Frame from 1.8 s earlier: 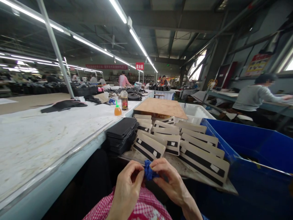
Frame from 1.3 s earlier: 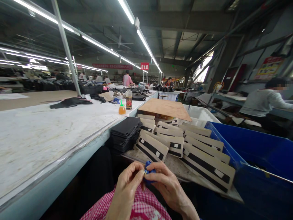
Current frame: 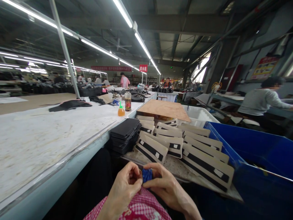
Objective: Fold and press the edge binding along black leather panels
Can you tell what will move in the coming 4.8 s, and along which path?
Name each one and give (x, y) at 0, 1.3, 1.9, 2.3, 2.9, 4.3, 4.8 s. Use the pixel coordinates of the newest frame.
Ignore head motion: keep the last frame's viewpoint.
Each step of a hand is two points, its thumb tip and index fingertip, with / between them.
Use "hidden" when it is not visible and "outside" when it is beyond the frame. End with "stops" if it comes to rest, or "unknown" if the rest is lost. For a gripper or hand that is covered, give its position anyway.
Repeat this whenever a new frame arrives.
small crumpled blue cloth: (147, 175) (161, 163) (171, 163) (171, 162) (172, 166) stops
black leather panel: (125, 127) (125, 127) (125, 127) (125, 127) (125, 127) (125, 127) (132, 120)
left hand: (144, 180)/(137, 177) (140, 171)/(137, 170) (138, 169)/(136, 169) (135, 169)/(134, 170) (137, 171)/(136, 173) unknown
right hand: (148, 186)/(140, 189) (165, 154)/(162, 164) (172, 163)/(173, 162) (172, 161)/(172, 161) (173, 159)/(175, 159) (126, 136)/(128, 134) (127, 123)/(128, 123)

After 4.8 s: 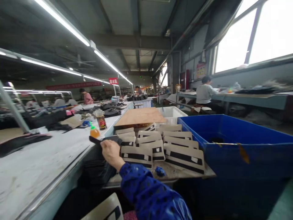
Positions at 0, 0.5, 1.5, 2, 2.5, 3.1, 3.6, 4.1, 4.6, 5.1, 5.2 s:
black leather panel: (106, 141) outside outside outside outside outside outside outside outside outside outside
right hand: (100, 146)/(102, 146) outside outside outside outside outside outside unknown

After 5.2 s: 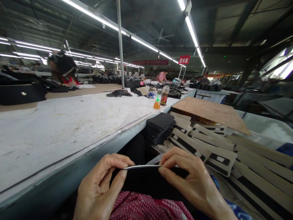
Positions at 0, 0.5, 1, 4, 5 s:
beige backing panel with black stripes: (144, 166) (147, 166) (153, 166) (169, 132) (167, 133)
black leather panel: (146, 182) (149, 177) (152, 183) (167, 161) (170, 161)
left hand: (122, 167)/(123, 172) (129, 168)/(141, 155) (136, 166)/(148, 165) unknown
right hand: (161, 165)/(165, 177) (160, 165)/(165, 178) (160, 166)/(167, 179) (178, 154)/(181, 139) (177, 149)/(174, 139)

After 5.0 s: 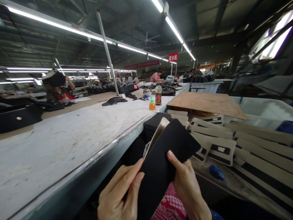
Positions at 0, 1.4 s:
left hand: (139, 171)/(142, 160) (139, 163)/(137, 159)

